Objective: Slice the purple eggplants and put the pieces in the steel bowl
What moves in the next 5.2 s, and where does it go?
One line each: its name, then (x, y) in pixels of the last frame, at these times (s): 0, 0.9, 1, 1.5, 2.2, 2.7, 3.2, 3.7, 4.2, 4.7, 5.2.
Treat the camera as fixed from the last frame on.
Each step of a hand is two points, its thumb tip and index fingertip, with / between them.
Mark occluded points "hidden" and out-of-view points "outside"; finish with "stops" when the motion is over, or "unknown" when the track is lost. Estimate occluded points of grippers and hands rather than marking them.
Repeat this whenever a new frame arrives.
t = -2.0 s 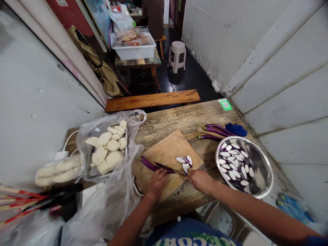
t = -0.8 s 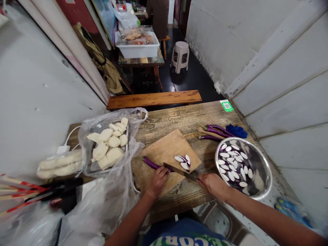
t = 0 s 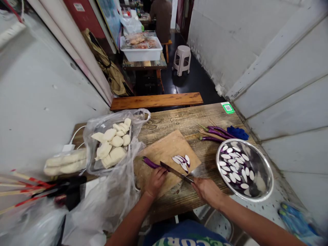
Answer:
cleaver with dark blade: (176, 172) (174, 160) (174, 160) (178, 171) (173, 163) (174, 172) (171, 161) (170, 172) (161, 167) (166, 165) (168, 165)
partly cut purple eggplant: (153, 165) (153, 165) (158, 165) (160, 166) (158, 167) (155, 167) (155, 167) (153, 168) (151, 167) (154, 169) (159, 170)
left hand: (164, 176)/(168, 173) (158, 171)/(161, 167) (161, 172)/(165, 168) (165, 175)/(169, 172) (165, 176)/(168, 174) (164, 176)/(167, 174) (161, 177)/(165, 174) (160, 177)/(163, 175) (160, 177)/(163, 174) (153, 175)/(157, 171) (156, 176)/(160, 171)
right hand: (193, 183)/(195, 187) (187, 171)/(188, 173) (188, 171)/(190, 173) (196, 181)/(198, 185) (187, 175)/(188, 176) (192, 183)/(194, 186) (183, 174)/(184, 175) (186, 183)/(189, 186) (177, 177)/(179, 177) (180, 175)/(179, 173) (182, 175)/(184, 176)

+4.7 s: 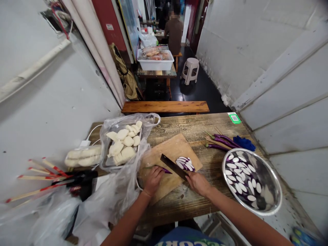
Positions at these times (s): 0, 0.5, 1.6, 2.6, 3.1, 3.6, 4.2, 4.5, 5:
cleaver with dark blade: (174, 167) (175, 167) (182, 176) (173, 172) (173, 172) (176, 172) (179, 182) (179, 183) (180, 185)
partly cut purple eggplant: (162, 169) (167, 170) (169, 174) (166, 175) (167, 173) (168, 173) (165, 177) stops
left hand: (161, 175)/(165, 172) (164, 176)/(168, 172) (167, 181)/(171, 177) (167, 181)/(170, 178) (167, 181)/(169, 179) (164, 177)/(167, 171) (162, 183)/(166, 179) stops
right hand: (187, 177)/(186, 175) (189, 177)/(191, 179) (196, 185)/(199, 189) (187, 182)/(189, 184) (187, 184)/(189, 186) (190, 184)/(191, 186) (194, 194)/(196, 198) (195, 194)/(196, 198) (197, 200)/(196, 203)

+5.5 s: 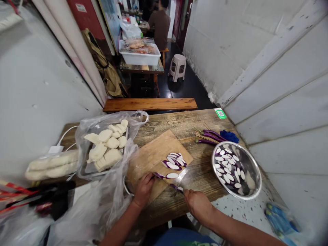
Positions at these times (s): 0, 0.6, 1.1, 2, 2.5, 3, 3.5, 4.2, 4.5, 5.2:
cleaver with dark blade: (171, 184) (168, 179) (170, 183) (164, 175) (161, 171) (176, 161) (171, 169) (176, 182) (174, 180) (200, 166)
partly cut purple eggplant: (157, 176) (156, 177) (153, 177) (149, 183) (154, 184) (121, 191) (143, 189) hidden hidden hidden
left hand: (153, 182)/(157, 178) (152, 183)/(157, 180) (153, 182)/(156, 180) (152, 182)/(153, 178) (154, 187)/(152, 182) (122, 194)/(121, 191) (143, 189)/(145, 186) (161, 191)/(165, 178) (179, 177)/(185, 171) (173, 168)/(167, 155)
right hand: (188, 197)/(186, 198) (184, 192)/(184, 196) (185, 195)/(186, 200) unknown

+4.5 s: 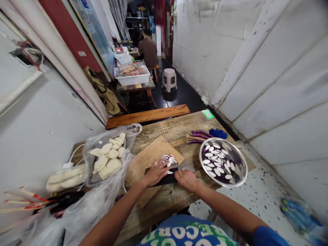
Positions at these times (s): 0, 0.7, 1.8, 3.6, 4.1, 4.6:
cleaver with dark blade: (164, 178) (187, 163) (207, 166) (268, 161) (269, 161) (273, 159)
pile of eggplant slices: (166, 163) (168, 164) (196, 151) hidden hidden hidden
left hand: (167, 174)/(172, 168) (165, 168)/(159, 158) (207, 158)/(204, 147) (227, 150)/(226, 149) (208, 131)/(208, 130) (219, 129)/(216, 130)
right hand: (178, 178)/(177, 177) (194, 177)/(195, 182) (207, 175)/(206, 180) (277, 179)/(274, 186) (278, 177)/(275, 185) (283, 176)/(282, 185)

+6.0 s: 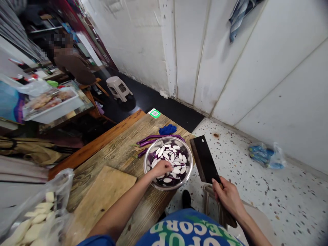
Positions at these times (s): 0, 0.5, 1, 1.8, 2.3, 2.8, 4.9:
cleaver with dark blade: (205, 160) (205, 154) (203, 152) (146, 183) (128, 208) (119, 211) (139, 210)
long hooked purple eggplant: (159, 137) (159, 137) (159, 126) outside outside outside hidden
right hand: (212, 181)/(215, 189) (211, 172)/(214, 180) (209, 168)/(211, 175) (155, 204)/(163, 206) (138, 218)/(143, 222) (128, 224)/(132, 227) (146, 230)/(150, 232)

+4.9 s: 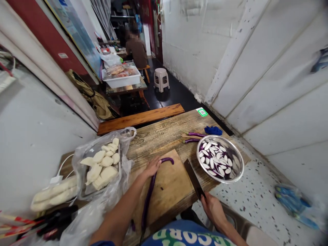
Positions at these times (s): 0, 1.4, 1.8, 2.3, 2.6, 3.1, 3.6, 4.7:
cleaver with dark blade: (194, 178) (190, 181) (186, 187) (187, 189) (186, 188) (188, 184) (186, 187) (184, 189)
right hand: (203, 195)/(202, 199) (203, 200)/(201, 203) (202, 215)/(200, 216) (204, 220)/(201, 218) (204, 220)/(201, 217) (201, 205)/(200, 207) (204, 214)/(202, 213) (201, 213)/(199, 214)

